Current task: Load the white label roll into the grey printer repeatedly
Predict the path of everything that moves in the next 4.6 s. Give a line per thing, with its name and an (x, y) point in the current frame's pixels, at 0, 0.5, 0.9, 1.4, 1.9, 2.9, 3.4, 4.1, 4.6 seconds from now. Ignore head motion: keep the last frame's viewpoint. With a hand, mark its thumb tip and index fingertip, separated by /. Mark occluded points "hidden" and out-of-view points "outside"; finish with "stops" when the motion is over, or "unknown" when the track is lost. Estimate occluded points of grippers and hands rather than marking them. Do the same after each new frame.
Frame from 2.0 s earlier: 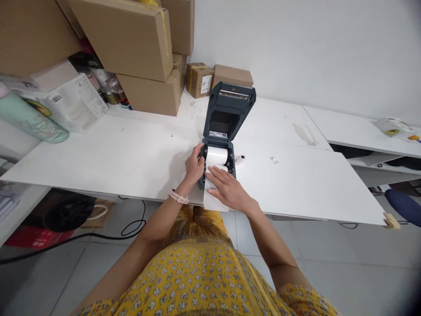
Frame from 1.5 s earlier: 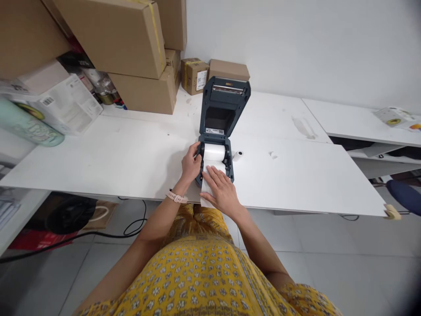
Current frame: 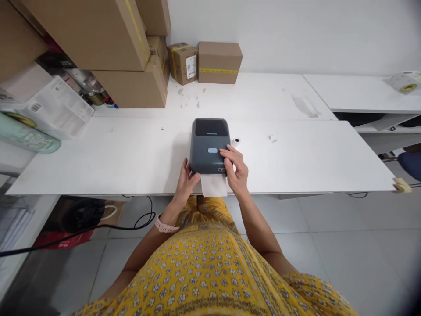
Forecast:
grey label printer with hinged lid: (211, 147) (211, 147) (211, 146) (211, 147) (211, 147) (210, 148) (212, 139) (210, 122) (210, 122)
left hand: (199, 172)/(188, 156) (202, 159)/(195, 149) (201, 160)/(194, 149) (207, 186)/(205, 193) (212, 190)/(208, 195) (195, 170)/(188, 156) (181, 141)/(188, 133) (197, 149)/(192, 131) (196, 150)/(190, 128)
right hand: (227, 158)/(219, 150) (223, 164)/(235, 149) unknown

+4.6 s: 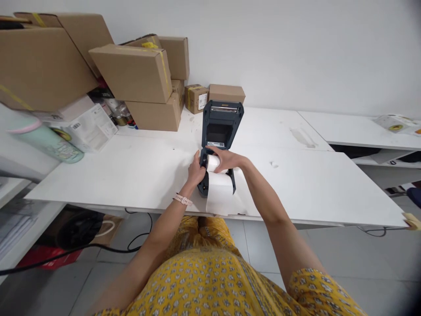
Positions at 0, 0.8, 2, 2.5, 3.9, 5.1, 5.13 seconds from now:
large white label roll: (216, 163) (269, 171) stops
small white paper roll: (241, 164) (241, 164) (216, 169) stops
left hand: (204, 169)/(200, 150) (204, 169)/(201, 151) (204, 169)/(202, 152) (205, 168)/(203, 152) (208, 164)/(205, 151) (228, 159)/(222, 147) (228, 159)/(222, 147)
right hand: (215, 171)/(206, 146) (273, 175)/(284, 158) (215, 170)/(209, 164) (214, 170)/(207, 165) (210, 192)/(208, 180) (207, 196)/(209, 181) (207, 196)/(209, 181)

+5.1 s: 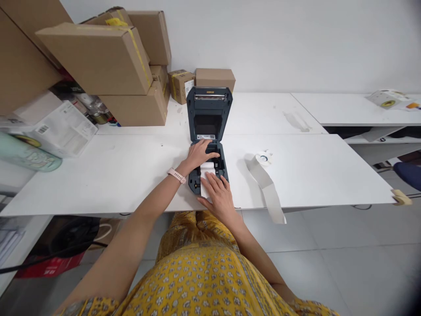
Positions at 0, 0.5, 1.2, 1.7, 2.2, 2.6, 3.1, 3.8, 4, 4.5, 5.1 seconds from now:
grey label printer with hinged lid: (209, 140) (209, 140) (209, 140) (209, 140) (208, 153) (208, 163) (208, 164) (208, 165) (208, 165) (208, 165) (209, 160)
left hand: (218, 154)/(212, 141) (218, 153)/(213, 142) (218, 154)/(213, 143) (200, 165)/(187, 153) (206, 190)/(191, 171) (204, 197)/(191, 173) (198, 177)/(193, 167) (209, 199)/(209, 212) (214, 196)/(213, 209) (192, 195)/(194, 206) (183, 173)/(185, 159)
right hand: (199, 195)/(200, 179) (201, 195)/(200, 181) (204, 197)/(201, 184) (201, 201)/(200, 189) unknown

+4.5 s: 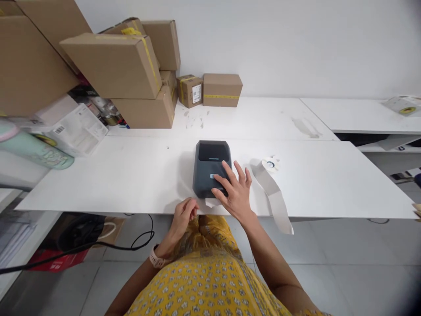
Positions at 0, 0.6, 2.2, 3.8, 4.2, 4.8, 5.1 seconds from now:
grey label printer with hinged lid: (212, 169) (215, 164) (213, 146) stops
large white label roll: (269, 167) (269, 167) hidden hidden (215, 161) (211, 164) (211, 162)
small white paper roll: hidden hidden (252, 172) (243, 169) stops
left hand: (196, 199)/(198, 210) (189, 177)/(191, 163) (199, 167)/(195, 150) (199, 166)/(197, 152) stops
right hand: (212, 187)/(213, 177) (237, 181)/(239, 163) (253, 174)/(238, 159) unknown

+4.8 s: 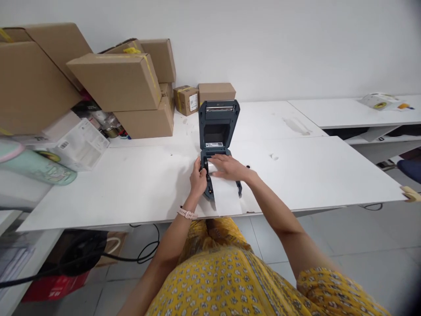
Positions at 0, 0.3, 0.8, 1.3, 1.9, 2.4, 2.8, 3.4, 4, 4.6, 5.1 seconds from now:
grey label printer with hinged lid: (217, 149) (217, 149) (217, 149) (217, 149) (219, 147) (225, 167) (222, 167) stops
left hand: (204, 169)/(200, 156) (204, 168)/(203, 157) (206, 166)/(203, 158) (207, 165)/(203, 158) (196, 98)/(202, 95) (212, 177)/(220, 174) (214, 194)/(218, 183) (216, 194)/(217, 185) (229, 211)/(225, 224) (202, 193)/(203, 192) (209, 192)/(201, 177)
right hand: (214, 175)/(209, 161) (213, 200)/(211, 184) (212, 204)/(211, 184) (212, 207)/(211, 187) (219, 222)/(213, 204) (258, 206)/(255, 199) (239, 171)/(231, 162) (233, 171)/(225, 163) (231, 177)/(226, 167) (218, 186)/(220, 181) (234, 189)/(235, 173)

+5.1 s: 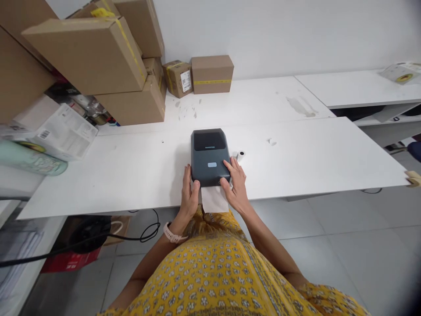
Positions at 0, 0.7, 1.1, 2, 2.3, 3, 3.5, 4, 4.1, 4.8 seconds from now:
grey label printer with hinged lid: (210, 158) (210, 147) (208, 134) stops
large white label roll: (209, 154) (209, 154) (209, 154) (232, 140) (243, 127) (232, 139) stops
small white paper roll: (240, 155) (240, 155) (240, 155) hidden hidden (240, 158) (222, 151) (207, 161) stops
left hand: (197, 182)/(189, 166) (185, 147)/(186, 138) (198, 160)/(193, 143) (196, 162)/(189, 142) (196, 162)/(190, 142) (196, 161)/(192, 142) (196, 161)/(193, 143) (198, 160)/(192, 142) (199, 158)/(193, 142) (202, 157)/(198, 144)
right hand: (222, 180)/(224, 162) (227, 123)/(227, 98) (228, 71)/(225, 65) (233, 152)/(220, 120) (237, 127)/(244, 109) (244, 160)/(243, 150) (228, 154)/(217, 143) (207, 163)/(198, 157) (208, 163)/(198, 157) (211, 162)/(205, 163)

